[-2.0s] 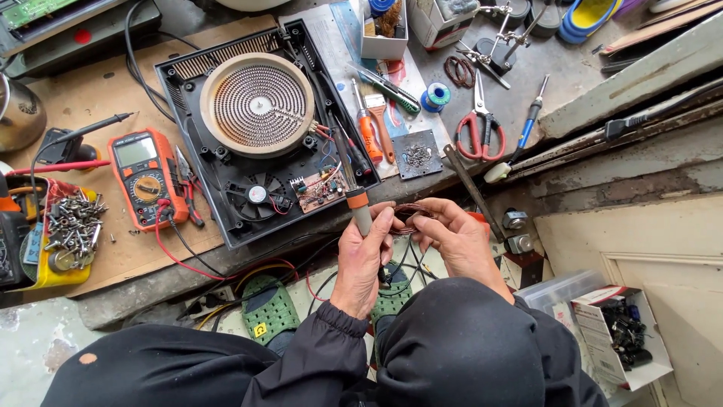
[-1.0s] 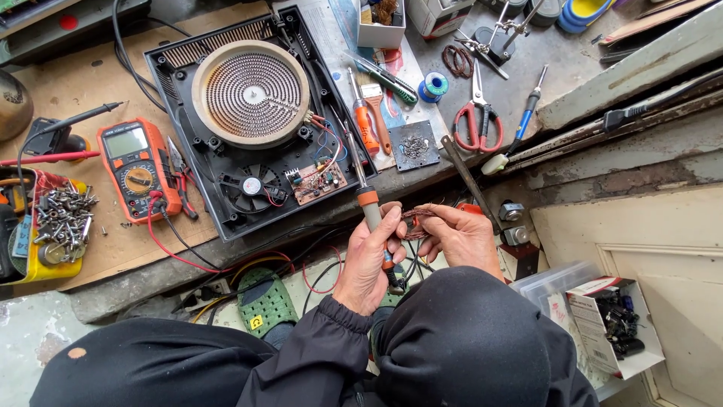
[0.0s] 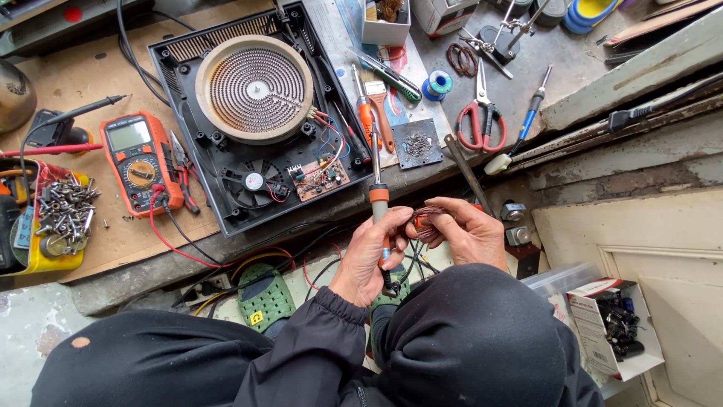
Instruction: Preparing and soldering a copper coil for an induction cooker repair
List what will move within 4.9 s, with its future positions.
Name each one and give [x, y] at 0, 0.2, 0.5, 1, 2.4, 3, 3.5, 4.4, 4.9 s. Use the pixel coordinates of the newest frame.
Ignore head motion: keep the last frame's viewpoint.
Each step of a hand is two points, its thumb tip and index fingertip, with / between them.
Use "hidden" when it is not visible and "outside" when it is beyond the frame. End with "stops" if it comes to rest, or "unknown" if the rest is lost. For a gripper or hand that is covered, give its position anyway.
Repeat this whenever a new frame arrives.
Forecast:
grey and orange soldering iron: [378, 196] [382, 195] [376, 197] [384, 199] [374, 194] [375, 197] [378, 195] [392, 204] [388, 201]
copper wire coil: [426, 220] [426, 223] [428, 219] [431, 220] [418, 228] [418, 232] [418, 233] [427, 235] [425, 231]
left hand: [409, 210]/[413, 210] [408, 212]/[414, 208] [410, 215]/[411, 203] [419, 219]/[415, 204] [403, 218]/[404, 216] [404, 222]/[404, 222] [406, 220]/[405, 220] [416, 224]/[417, 220] [410, 221]/[411, 220]
right hand: [433, 215]/[429, 201] [433, 216]/[429, 202] [434, 215]/[430, 202] [436, 213]/[433, 202] [448, 216]/[439, 194] [418, 223]/[417, 212] [418, 233]/[411, 214] [421, 217]/[413, 216] [434, 198]/[435, 189]

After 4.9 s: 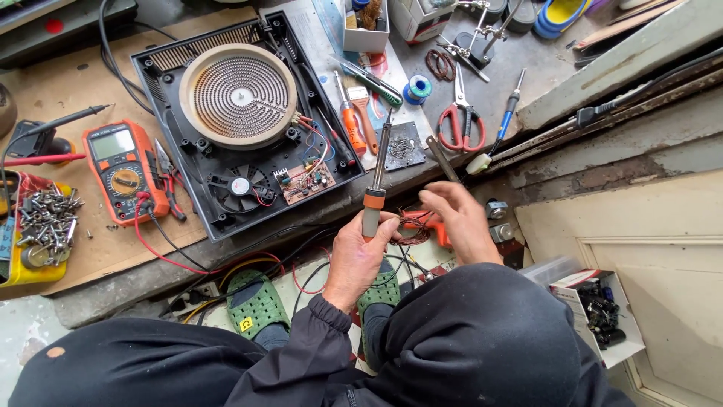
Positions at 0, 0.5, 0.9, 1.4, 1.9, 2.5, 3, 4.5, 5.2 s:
grey and orange soldering iron: [374, 201] [370, 201] [380, 203] [370, 203] [366, 206] [372, 223] [373, 228] [387, 231] [372, 220]
copper wire coil: [411, 230] [412, 232] [412, 232] [408, 234] [400, 239] [401, 251] [399, 258] [416, 243] [408, 233]
left hand: [396, 220]/[397, 219] [395, 223]/[394, 221] [398, 223]/[397, 220] [392, 224]/[391, 224] [388, 223]/[388, 224] [394, 236]/[392, 248] [393, 243]/[389, 252] [398, 243]/[396, 240] [395, 235]/[391, 227]
right hand: [418, 196]/[419, 189] [403, 229]/[396, 216] [406, 226]/[400, 226] [408, 215]/[395, 220] [407, 230]/[402, 217] [405, 236]/[403, 226] [402, 257]/[392, 242] [408, 229]/[403, 216] [395, 231]/[397, 211]

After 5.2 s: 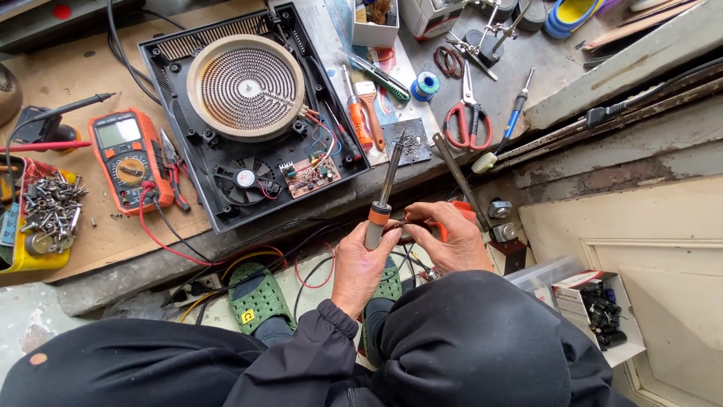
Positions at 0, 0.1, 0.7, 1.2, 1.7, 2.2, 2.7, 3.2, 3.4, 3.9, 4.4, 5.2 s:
grey and orange soldering iron: [378, 216] [380, 216] [378, 213] [382, 215] [378, 214] [377, 215] [379, 216] [352, 208] [350, 204] [339, 186] [345, 186] [370, 179]
copper wire coil: [415, 231] [415, 231] [413, 232] [414, 235] [415, 237] [414, 237] [416, 238] [405, 239] [402, 235] [391, 210] [456, 57] [450, 56]
left hand: [402, 232]/[398, 224] [402, 232]/[398, 224] [406, 232]/[401, 225] [409, 235]/[403, 227] [405, 235]/[400, 227] [403, 235]/[398, 227] [400, 237]/[399, 234] [391, 228]/[390, 225] [386, 222]/[387, 219] [378, 199]/[380, 194] [370, 187]/[372, 188] [382, 192]/[377, 202]
right hand: [402, 228]/[404, 208] [404, 228]/[405, 208] [413, 239]/[403, 212] [410, 236]/[404, 223] [409, 238]/[403, 223] [410, 228]/[402, 223] [408, 228]/[413, 231] [401, 221]/[401, 225] [402, 216]/[399, 221] [406, 209]/[392, 194] [456, 56]/[456, 57] [452, 207]/[443, 204]

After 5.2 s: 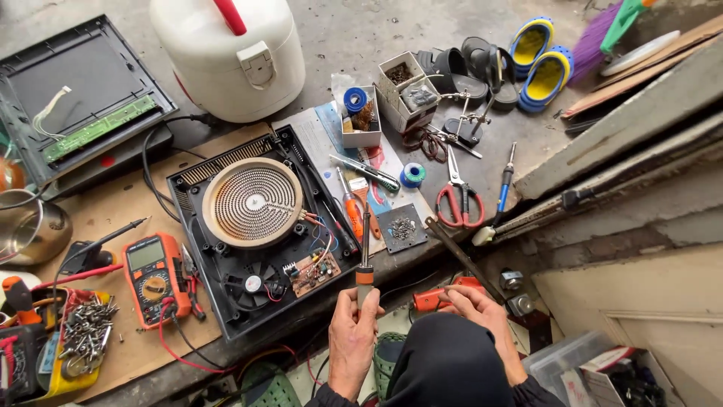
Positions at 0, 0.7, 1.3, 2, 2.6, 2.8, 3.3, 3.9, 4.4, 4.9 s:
grey and orange soldering iron: [364, 278] [372, 293] [371, 307] [375, 307] [375, 307] [376, 307] [379, 304] stops
long flat metal file: [464, 260] [464, 260] [464, 260] [466, 257] [505, 233] [526, 265] [484, 314] [470, 304] [460, 316] [440, 318]
left hand: [375, 292]/[373, 300] [384, 314]/[372, 315] [378, 326]/[367, 329] [373, 322]/[371, 326] [375, 322]/[371, 326] [375, 321]/[373, 325] [378, 315]/[377, 322] [381, 311]/[380, 316] stops
right hand: [451, 294]/[444, 290] [460, 375]/[456, 368] [471, 311]/[464, 308] [470, 264]/[471, 258] [505, 246]/[503, 241] [524, 272]/[523, 271] [482, 327]/[479, 328] [471, 324]/[471, 321] [463, 338]/[468, 339] [465, 317]/[461, 321]

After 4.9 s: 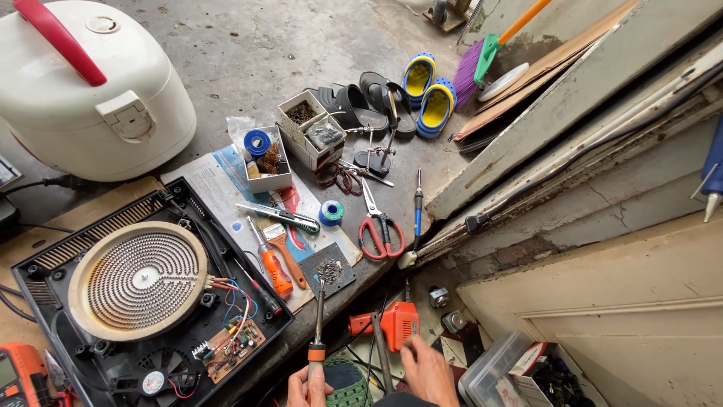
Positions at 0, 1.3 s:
grey and orange soldering iron: [316, 353] [293, 330]
left hand: [318, 368]/[318, 370] [295, 344]/[303, 337]
right hand: [405, 349]/[402, 354] [378, 246]/[386, 243]

